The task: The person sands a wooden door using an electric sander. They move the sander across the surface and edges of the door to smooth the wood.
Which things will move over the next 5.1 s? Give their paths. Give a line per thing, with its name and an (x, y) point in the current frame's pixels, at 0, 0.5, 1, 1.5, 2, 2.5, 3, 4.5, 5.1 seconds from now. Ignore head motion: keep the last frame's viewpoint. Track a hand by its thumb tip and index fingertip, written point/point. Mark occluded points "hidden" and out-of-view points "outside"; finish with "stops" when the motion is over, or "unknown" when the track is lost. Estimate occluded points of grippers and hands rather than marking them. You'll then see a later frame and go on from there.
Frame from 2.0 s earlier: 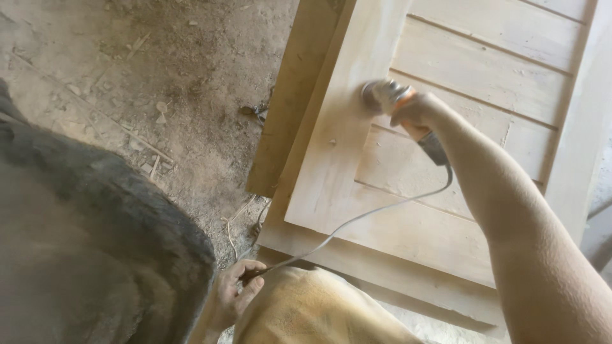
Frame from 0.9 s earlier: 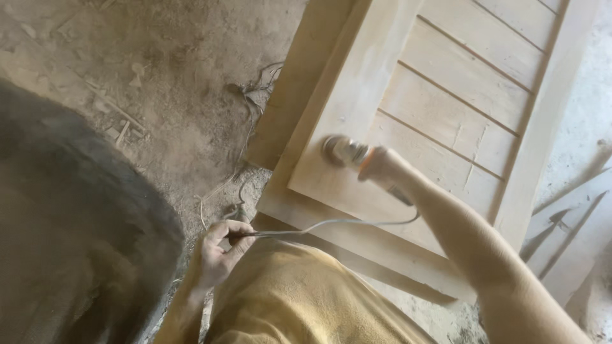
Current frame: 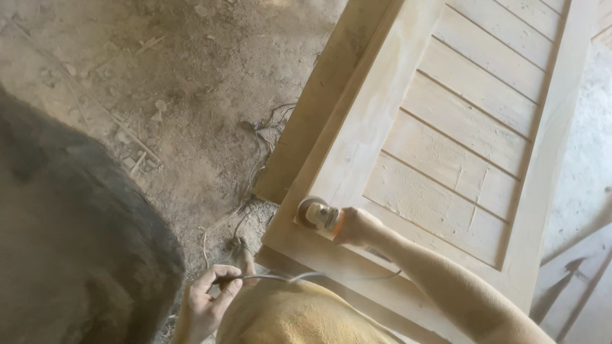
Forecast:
orange electric sander: (338, 224) (379, 136) (410, 89) (387, 137) (346, 228) (390, 159) (368, 190) (389, 153) (388, 156)
grey power cord: (311, 274) (342, 208) (360, 169) (357, 191) (334, 267) (358, 230) (333, 282) (338, 251) (349, 258)
left hand: (236, 282)/(238, 277) (249, 250)/(250, 247) (270, 229)/(275, 228) (265, 217)/(271, 219) (252, 250)/(257, 252) (257, 267)/(264, 264) (239, 287)/(241, 295) (263, 310)/(265, 309) (268, 311)/(270, 311)
right hand: (339, 240)/(343, 224) (370, 147)/(380, 138) (399, 91)/(410, 89) (379, 147)/(383, 142) (351, 245)/(353, 232) (383, 170)/(391, 160) (357, 200)/(363, 192) (374, 159)/(379, 154) (371, 161)/(378, 159)

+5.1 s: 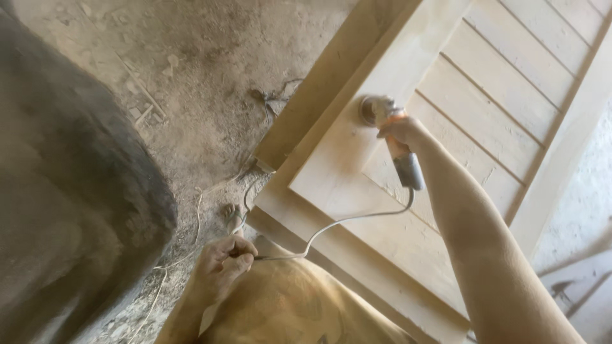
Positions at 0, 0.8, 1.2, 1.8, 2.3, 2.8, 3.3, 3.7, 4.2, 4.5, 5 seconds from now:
orange electric sander: (395, 136) (384, 159) (370, 172) (362, 176) (365, 172) (354, 190) (345, 189) (377, 143) (431, 70) (451, 56) (441, 95)
grey power cord: (337, 222) (332, 229) (329, 243) (324, 241) (324, 248) (323, 257) (319, 246) (335, 201) (377, 135) (388, 117) (392, 156)
left hand: (249, 258)/(251, 259) (253, 243)/(255, 246) (259, 246)/(261, 248) (252, 246)/(254, 246) (250, 256)/(253, 256) (250, 255)/(254, 254) (239, 251)/(243, 253) (245, 221)/(248, 219) (279, 190)/(283, 192) (296, 178)/(298, 174) (289, 192)/(292, 186)
right hand: (377, 138)/(385, 138) (371, 163)/(380, 158) (361, 177)/(368, 169) (353, 184)/(359, 177) (354, 185)/(360, 179) (348, 203)/(356, 191) (340, 206)/(345, 195) (363, 153)/(370, 147) (415, 69)/(426, 64) (437, 45)/(452, 42) (427, 94)/(439, 88)

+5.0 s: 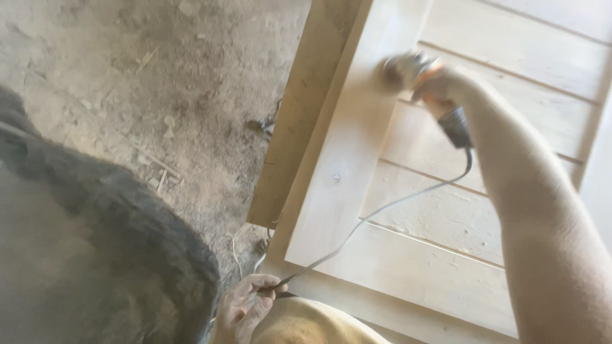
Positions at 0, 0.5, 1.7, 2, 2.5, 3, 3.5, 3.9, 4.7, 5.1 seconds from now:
orange electric sander: (430, 91) (349, 224) (431, 283) (356, 264) (460, 297) (546, 327) outside (539, 324) (378, 260) (462, 296)
grey power cord: (378, 210) (359, 324) outside outside outside outside outside (398, 331) (355, 340) outside
left hand: (269, 297)/(275, 282) (274, 338)/(280, 320) outside outside/(259, 329) (299, 338)/(307, 318) outside (388, 337)/(387, 321) (332, 210)/(322, 183) (313, 200)/(309, 186) (317, 202)/(308, 186)
right hand: (412, 97)/(426, 81) (359, 246)/(360, 230) (416, 278)/(431, 274) (342, 275)/(360, 262) (442, 296)/(454, 290) (530, 324)/(539, 321) (578, 333)/(586, 331) (524, 310)/(534, 308) (362, 272)/(377, 257) (444, 298)/(456, 289)

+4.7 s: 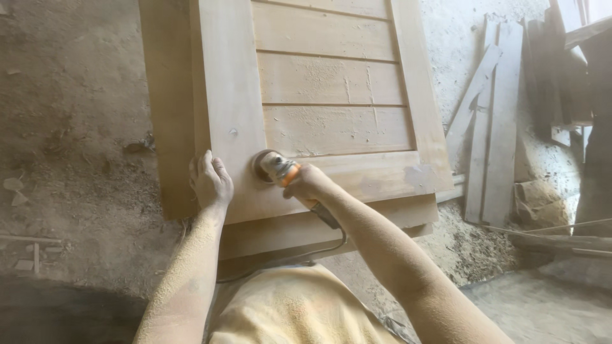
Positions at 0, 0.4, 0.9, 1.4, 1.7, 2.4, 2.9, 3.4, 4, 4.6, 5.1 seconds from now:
orange electric sander: (295, 183) (366, 182) (425, 179) (459, 174) (442, 191) (451, 190) (444, 198) (422, 204) (443, 210) (424, 214) (455, 213)
grey power cord: (306, 254) (356, 250) (393, 245) (432, 231) (420, 250) (434, 249) (433, 254) (413, 260) (422, 263) (414, 269) (429, 262)
left hand: (218, 160)/(209, 152) (223, 160)/(208, 152) (223, 157)/(209, 156) (222, 159)/(208, 162) (223, 155)/(207, 161) (223, 158)/(207, 163) (223, 161)/(206, 164) stops
right hand: (287, 198)/(294, 183) (355, 189)/(361, 181) (414, 178)/(419, 175) (449, 168)/(458, 169) (432, 185)/(437, 181) (441, 186)/(446, 184) (433, 195)/(438, 192) (413, 203)/(418, 198) (432, 206)/(439, 203) (413, 213)/(418, 210) (445, 209)/(450, 207)

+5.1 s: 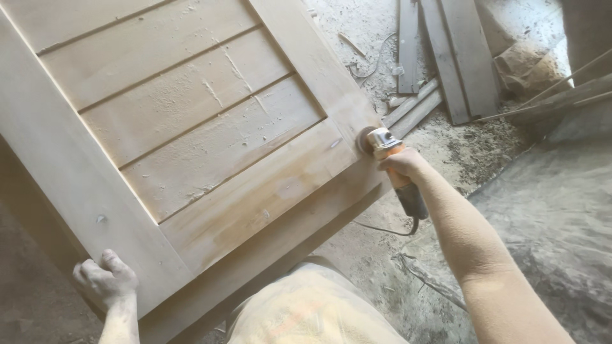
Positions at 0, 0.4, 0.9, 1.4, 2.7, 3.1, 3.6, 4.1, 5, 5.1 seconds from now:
orange electric sander: (395, 166) (400, 140) (368, 90) (389, 142) (380, 72) (403, 108) (361, 36) (340, 11) (386, 77) (376, 54)
grey power cord: (387, 231) (401, 205) (393, 170) (403, 207) (411, 101) (434, 109) (398, 71) (385, 62) (424, 94) (413, 82)
left hand: (108, 250)/(101, 261) (108, 252)/(103, 266) (109, 250)/(101, 263) (106, 255)/(99, 265) (278, 171)/(248, 178) stops
right hand: (381, 168)/(390, 159) (386, 142)/(391, 136) (355, 93)/(361, 87) (376, 148)/(382, 137) (387, 88)/(379, 75) (416, 114)/(400, 112) (368, 49)/(356, 38) (333, 27)/(332, 14) (399, 85)/(388, 81) (385, 69)/(376, 61)

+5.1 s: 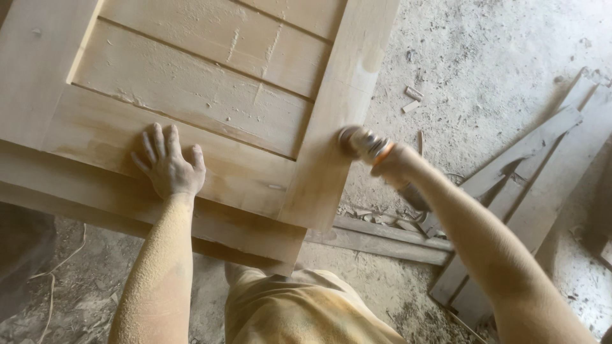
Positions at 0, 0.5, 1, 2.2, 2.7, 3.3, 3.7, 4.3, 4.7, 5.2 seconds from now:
orange electric sander: (384, 161) (409, 68) (382, 156) (358, 167) (360, 169) (399, 79) (386, 81) (373, 75) (374, 83) (366, 134)
grey power cord: (387, 214) (396, 149) (380, 210) (376, 214) (376, 221) (393, 156) (387, 160) (385, 152) (384, 161) (386, 181)
right hand: (377, 179)/(380, 166) (389, 68)/(403, 61) (378, 172)/(383, 158) (358, 186)/(363, 175) (358, 189)/(366, 176) (382, 80)/(396, 73) (368, 86)/(379, 77) (354, 82)/(367, 72) (356, 90)/(368, 80) (362, 144)/(368, 130)

